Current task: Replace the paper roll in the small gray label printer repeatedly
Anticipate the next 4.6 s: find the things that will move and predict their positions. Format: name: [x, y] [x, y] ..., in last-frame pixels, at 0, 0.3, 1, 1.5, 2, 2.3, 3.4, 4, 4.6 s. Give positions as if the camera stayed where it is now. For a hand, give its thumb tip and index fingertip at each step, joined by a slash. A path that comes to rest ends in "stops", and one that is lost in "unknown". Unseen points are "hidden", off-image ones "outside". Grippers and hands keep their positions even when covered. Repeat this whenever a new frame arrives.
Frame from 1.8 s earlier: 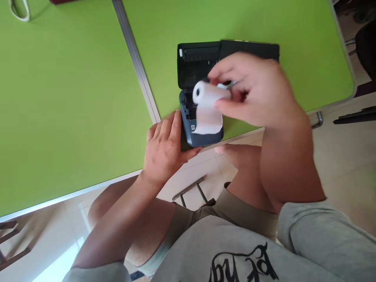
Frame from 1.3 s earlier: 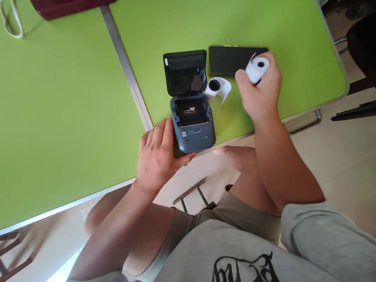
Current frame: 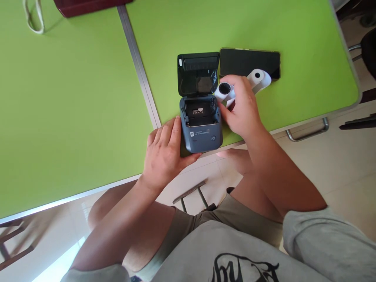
white paper roll with wide black core: [224, 92] [225, 93] [220, 99] [198, 108] [200, 118] [203, 133] stops
left hand: [202, 153]/[182, 116] [203, 153]/[181, 116] [203, 153]/[181, 116] [203, 152]/[180, 116] [196, 149]/[196, 127] [194, 149]/[196, 129] [199, 153]/[183, 113] [199, 152]/[184, 116] [200, 151]/[179, 113]
right hand: [218, 102]/[216, 87] [220, 104]/[218, 86] [219, 108]/[219, 88] [207, 110]/[208, 115] [214, 98]/[216, 69] [234, 85]/[228, 70] [215, 100]/[206, 95] [208, 125]/[204, 91] [205, 92]/[210, 96]

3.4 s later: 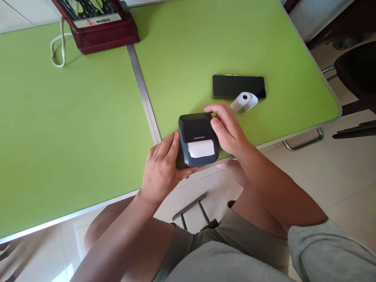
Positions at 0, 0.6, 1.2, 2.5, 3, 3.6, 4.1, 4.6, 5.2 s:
white paper roll with narrow core: [244, 102] [244, 102] [244, 102] [244, 102] [242, 105] [245, 104] [200, 123] [193, 127] [197, 131]
white paper roll with wide black core: [201, 148] [201, 148] [201, 148] [228, 114] [218, 110] stops
right hand: [210, 120]/[203, 114] [205, 141]/[200, 112] [200, 114]/[205, 116] [213, 119]/[219, 117] [239, 112]/[241, 100] [235, 110]/[248, 93] [206, 129]/[198, 121] [206, 125]/[203, 133] [210, 126]/[203, 127]

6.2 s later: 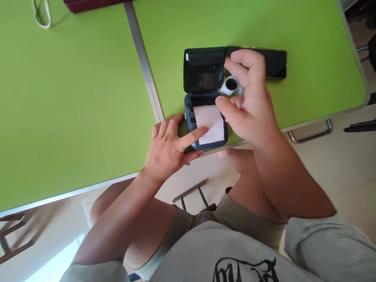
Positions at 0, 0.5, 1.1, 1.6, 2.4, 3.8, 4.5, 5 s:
small gray label printer: [206, 112] [206, 111] [206, 119] [206, 121] [205, 120] [206, 112] stops
white paper roll with narrow core: [207, 116] [208, 115] [209, 130] [209, 130] [209, 130] [205, 113] [298, 57] [257, 76]
left hand: [204, 150]/[206, 126] [203, 149]/[204, 126] [203, 149]/[198, 115] [204, 149]/[188, 111] [205, 148]/[186, 112] [206, 148]/[185, 112] stops

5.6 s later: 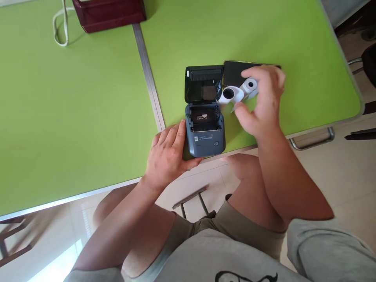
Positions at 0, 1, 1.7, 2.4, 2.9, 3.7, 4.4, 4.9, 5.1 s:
white paper roll with wide black core: [229, 96] [231, 106] [209, 103] [205, 109] [201, 118] [206, 126] [210, 138] stops
left hand: [204, 157]/[186, 119] [203, 157]/[186, 116] [204, 158]/[184, 121] [205, 158]/[184, 121] [205, 157]/[185, 119] [201, 156]/[202, 134] [201, 155]/[198, 126] [204, 155]/[187, 117] [206, 156]/[184, 117]
right hand: [238, 104]/[239, 79] [224, 114]/[223, 102] [211, 112]/[211, 107] [206, 116]/[209, 113] [210, 120]/[211, 123] [230, 106]/[228, 75] [206, 122]/[199, 107] [213, 109]/[205, 102] [214, 103]/[209, 104]

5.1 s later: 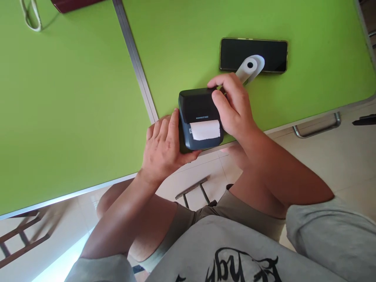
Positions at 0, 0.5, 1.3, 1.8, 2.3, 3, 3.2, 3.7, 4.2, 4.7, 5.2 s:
small gray label printer: [201, 119] [201, 118] [201, 117] [203, 118] [203, 118] [202, 110] stops
white paper roll with wide black core: [205, 130] [205, 130] [205, 130] [205, 130] [205, 130] [205, 130] [200, 112] [202, 110] [250, 94] [237, 92] [235, 91]
right hand: [210, 91]/[204, 92] [212, 90]/[209, 92] [215, 88]/[206, 95] [215, 89]/[208, 92] [203, 114]/[209, 88] [211, 84]/[216, 87] [201, 109]/[197, 103] [207, 117]/[204, 104] [235, 99]/[246, 92] [222, 104]/[228, 87] [248, 80]/[267, 41]

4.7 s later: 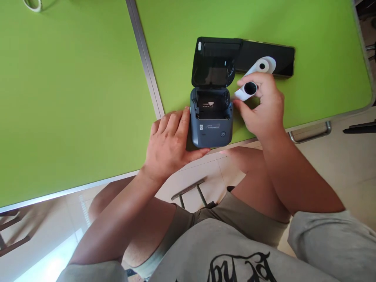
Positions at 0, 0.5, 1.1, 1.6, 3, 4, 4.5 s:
white paper roll with narrow core: [261, 68] [261, 68] [260, 74] [258, 74] [235, 115] [214, 103] [212, 107]
left hand: [212, 150]/[188, 109] [212, 148]/[186, 109] [210, 149]/[187, 104] [205, 147]/[201, 115] [208, 113]/[178, 123] [226, 120]/[202, 75] [215, 135]/[204, 76]
right hand: [230, 103]/[238, 86] [256, 81]/[280, 43] [242, 85]/[250, 70] [241, 86]/[254, 61] [223, 129]/[238, 116] [225, 123]/[229, 127] [216, 117]/[223, 122]

